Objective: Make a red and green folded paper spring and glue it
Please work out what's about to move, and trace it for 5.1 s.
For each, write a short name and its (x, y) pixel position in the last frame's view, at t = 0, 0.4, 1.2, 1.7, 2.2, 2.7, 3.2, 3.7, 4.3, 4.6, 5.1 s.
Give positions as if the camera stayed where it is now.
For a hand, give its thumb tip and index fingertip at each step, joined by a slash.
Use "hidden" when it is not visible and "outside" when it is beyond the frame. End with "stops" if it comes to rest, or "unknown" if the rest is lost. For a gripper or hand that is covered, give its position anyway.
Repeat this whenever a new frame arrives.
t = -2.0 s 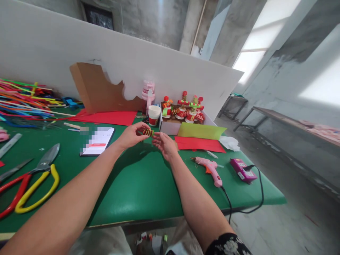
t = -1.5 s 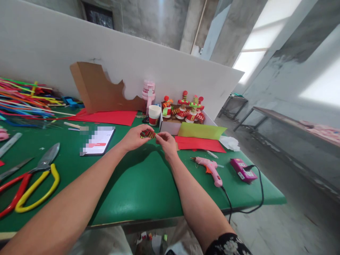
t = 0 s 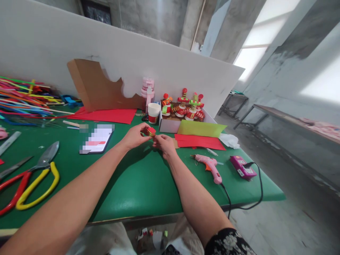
red and green folded paper spring: (151, 132) (148, 128) (150, 125) (151, 124) (149, 124) (150, 126) stops
pink hot glue gun: (209, 164) (209, 164) (209, 164) (209, 164) (208, 164) (207, 163) (189, 144) (181, 140) (179, 138) stops
left hand: (154, 136)/(151, 131) (153, 133)/(149, 127) (155, 132)/(151, 124) (155, 132)/(151, 122) (154, 131)/(149, 122) (155, 133)/(149, 123) (155, 134)/(150, 124) stops
right hand: (153, 134)/(155, 138) (151, 133)/(153, 132) (153, 129)/(156, 134) (155, 131)/(158, 134) (195, 141)/(193, 144) (212, 172)/(216, 176) (187, 152)/(189, 152) (177, 150)/(180, 147) (176, 148)/(179, 147) (176, 147)/(179, 148) (176, 147)/(177, 145)

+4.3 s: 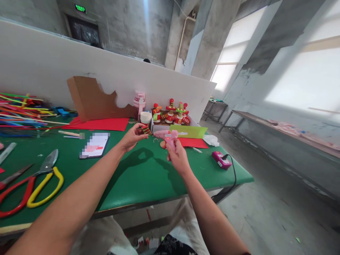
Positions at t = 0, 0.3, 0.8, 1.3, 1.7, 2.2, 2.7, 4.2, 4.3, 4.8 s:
pink hot glue gun: (168, 137) (168, 137) (168, 136) (168, 136) (168, 135) (168, 135) (172, 136) (195, 155) (195, 156) (194, 159)
right hand: (166, 144)/(169, 144) (166, 144)/(169, 144) (166, 144)/(167, 143) (166, 144)/(167, 142) (166, 143)/(168, 141) (167, 143)/(167, 140) (170, 142)/(171, 142) (194, 159)/(196, 165) (195, 159)/(198, 165) (150, 138)/(150, 139)

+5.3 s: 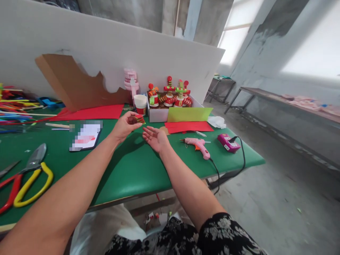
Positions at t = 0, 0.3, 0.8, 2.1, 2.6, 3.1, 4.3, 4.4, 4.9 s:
red and green folded paper spring: (138, 118) (140, 121) (140, 121) (140, 121) (149, 130) (148, 129) (142, 130) stops
left hand: (144, 124)/(140, 116) (144, 125)/(140, 118) (145, 126)/(140, 118) (143, 126)/(140, 117) (146, 132)/(147, 120) (150, 132)/(151, 126) (142, 127)/(144, 122) stops
right hand: (150, 128)/(148, 126) (153, 126)/(151, 126) (154, 126)/(152, 125) (151, 126)/(153, 126) (157, 123)/(144, 125) (155, 124)/(144, 126) (145, 129)/(141, 132) (145, 128)/(141, 132) (143, 125)/(142, 129)

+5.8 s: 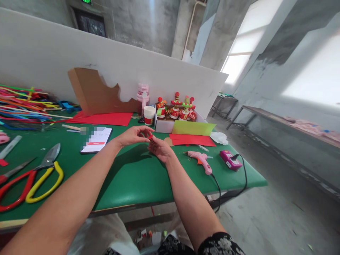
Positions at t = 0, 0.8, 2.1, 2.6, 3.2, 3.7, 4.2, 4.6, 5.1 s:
left hand: (151, 141)/(154, 134) (150, 139)/(151, 135) (149, 142)/(149, 137) (149, 142)/(149, 137) (148, 135)/(149, 135) (152, 142)/(151, 140) (148, 138)/(148, 137) (151, 139)/(148, 138) (149, 136)/(148, 133)

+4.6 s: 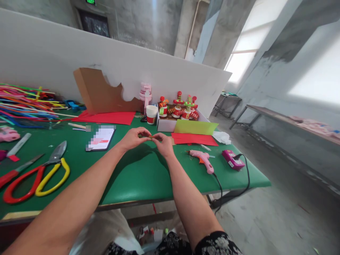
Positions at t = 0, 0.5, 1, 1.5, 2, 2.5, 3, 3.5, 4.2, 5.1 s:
right hand: (151, 138)/(151, 139) (153, 136)/(152, 137) (154, 130)/(152, 132) (154, 131)/(152, 134) (149, 134)/(147, 142) (152, 131)/(147, 139) (149, 135)/(147, 140) (152, 132)/(148, 137) (153, 135)/(149, 140) (151, 134)/(149, 139)

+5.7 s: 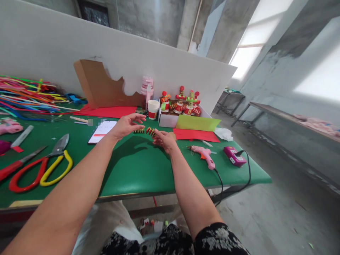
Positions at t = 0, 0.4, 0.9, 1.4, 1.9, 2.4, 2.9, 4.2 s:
red and green folded paper spring: (151, 132) (151, 135) (144, 127) (140, 132) (140, 135) (140, 134) (141, 132) (146, 134)
dark green and yellow folded paper spring: (139, 130) (139, 130) (139, 130) (139, 130) (139, 130) (147, 129) stops
left hand: (146, 126)/(147, 118) (150, 136)/(151, 132) (144, 128)/(143, 124) (142, 136)/(141, 133) (127, 125)/(132, 123) (135, 128)/(138, 123) (143, 137)/(142, 134) (143, 137)/(143, 135)
right hand: (153, 128)/(153, 134) (150, 129)/(151, 136) (157, 124)/(156, 131) (159, 125)/(157, 132) (153, 133)/(148, 132) (147, 140)/(144, 136) (151, 139)/(152, 130) (153, 139)/(150, 134)

